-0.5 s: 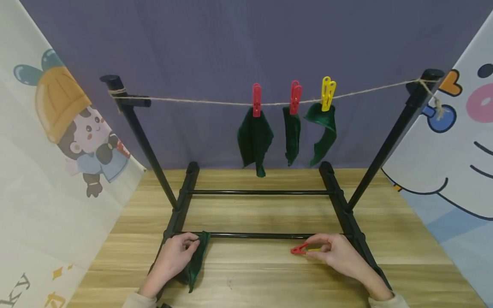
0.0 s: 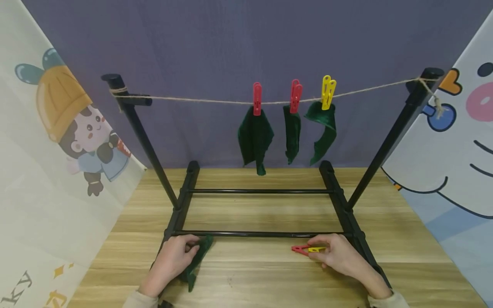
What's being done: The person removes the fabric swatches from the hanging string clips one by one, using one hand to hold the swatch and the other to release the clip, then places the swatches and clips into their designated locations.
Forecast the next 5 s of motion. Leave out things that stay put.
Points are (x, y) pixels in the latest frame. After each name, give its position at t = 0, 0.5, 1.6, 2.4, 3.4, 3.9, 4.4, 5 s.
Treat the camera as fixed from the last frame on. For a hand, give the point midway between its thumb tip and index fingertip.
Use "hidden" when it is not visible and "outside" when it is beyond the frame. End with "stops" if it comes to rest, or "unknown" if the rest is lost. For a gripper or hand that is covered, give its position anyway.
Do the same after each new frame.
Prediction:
left hand: (200, 246) (198, 243) (201, 227) (205, 216) (216, 199) (222, 190) (229, 178) (234, 153)
right hand: (310, 252) (315, 247) (311, 229) (306, 217) (298, 196) (295, 180) (292, 164) (290, 139)

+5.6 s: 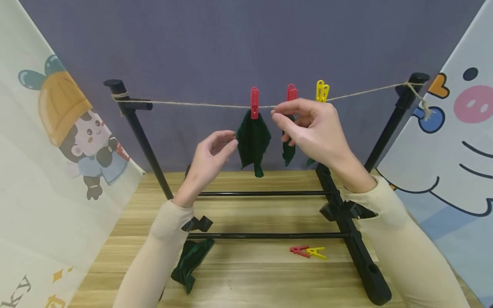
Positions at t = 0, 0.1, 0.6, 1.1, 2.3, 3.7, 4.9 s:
wide dark green fabric swatch: (253, 140) (253, 140) (253, 140) (257, 142) (245, 144) (240, 148) (225, 167)
red clothespin: (254, 104) (254, 104) (254, 104) (254, 105) (256, 104) (263, 96) (268, 125)
left hand: (238, 138) (239, 136) (249, 127) (255, 120) (249, 120) (243, 126) (227, 145)
right hand: (276, 116) (275, 113) (265, 96) (254, 86) (259, 99) (273, 88) (280, 122)

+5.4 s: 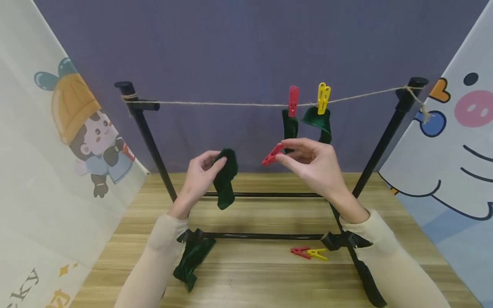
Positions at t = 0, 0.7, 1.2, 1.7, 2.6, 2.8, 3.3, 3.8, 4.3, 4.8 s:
wide dark green fabric swatch: (225, 177) (224, 189) (222, 193) (220, 200) (217, 215) (216, 219) (213, 237) (205, 255) (201, 264) (200, 268)
red clothespin: (273, 154) (273, 174) (274, 176) (276, 190) (283, 211) (284, 216) (287, 233) (288, 245) (290, 247) (290, 249)
left hand: (227, 157) (226, 170) (226, 174) (224, 181) (219, 196) (219, 200) (218, 216) (215, 233) (209, 241) (207, 248)
right hand: (282, 151) (281, 173) (282, 179) (284, 188) (290, 214) (293, 218) (294, 235) (297, 247) (297, 250) (297, 253)

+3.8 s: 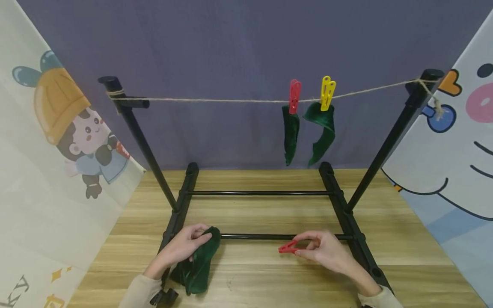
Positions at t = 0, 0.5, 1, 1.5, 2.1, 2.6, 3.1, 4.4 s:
wide dark green fabric swatch: (202, 260) (198, 269) (196, 273) (197, 273) (194, 281) stops
red clothespin: (289, 248) (290, 251) (291, 252) (291, 255) stops
left hand: (213, 235) (207, 243) (205, 251) (203, 251) (210, 239) (226, 222) (235, 206) (245, 184)
right hand: (298, 249) (298, 252) (298, 255) (298, 256) (299, 244) (304, 220) (306, 201) (310, 173)

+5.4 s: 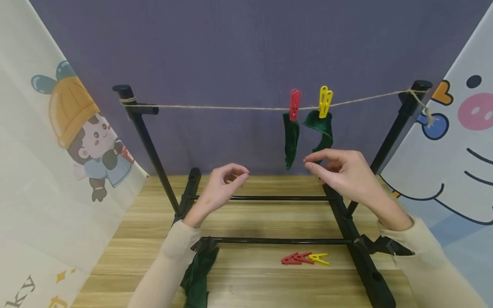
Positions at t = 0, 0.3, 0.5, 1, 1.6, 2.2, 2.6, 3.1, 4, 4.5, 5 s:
narrow dark green fabric swatch: (291, 140) (291, 140) (291, 140) (291, 140) (291, 140) (291, 140) (291, 140) (291, 140) (290, 143) (281, 145) (278, 145)
left hand: (250, 176) (253, 173) (255, 172) (260, 169) (264, 163) (273, 159) (281, 151) (290, 137) (292, 134) (286, 133) (284, 133)
right hand: (310, 165) (309, 162) (309, 159) (306, 152) (306, 145) (303, 131) (302, 114) (299, 93) (293, 85) (298, 102) (301, 107)

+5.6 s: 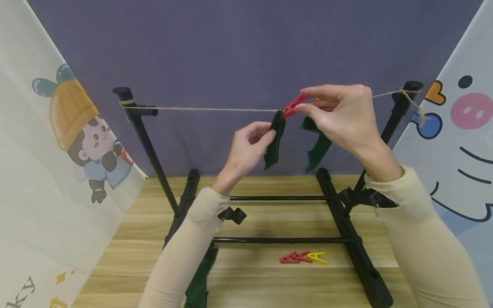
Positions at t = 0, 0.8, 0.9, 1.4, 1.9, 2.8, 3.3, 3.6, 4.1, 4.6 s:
narrow dark green fabric swatch: (274, 139) (271, 140) (269, 140) (265, 145) (260, 151) (247, 168) (242, 182) (238, 187) (233, 198) (228, 208)
red clothespin: (293, 106) (298, 99) (299, 100) (299, 109) (298, 119) (295, 151) (295, 172) (296, 179) (293, 198) (296, 211)
left hand: (279, 130) (273, 133) (272, 133) (268, 137) (263, 143) (250, 161) (244, 176) (240, 181) (235, 191) (229, 202)
right hand: (302, 99) (314, 93) (315, 93) (313, 103) (310, 117) (306, 151) (307, 177) (311, 185) (302, 200) (300, 216)

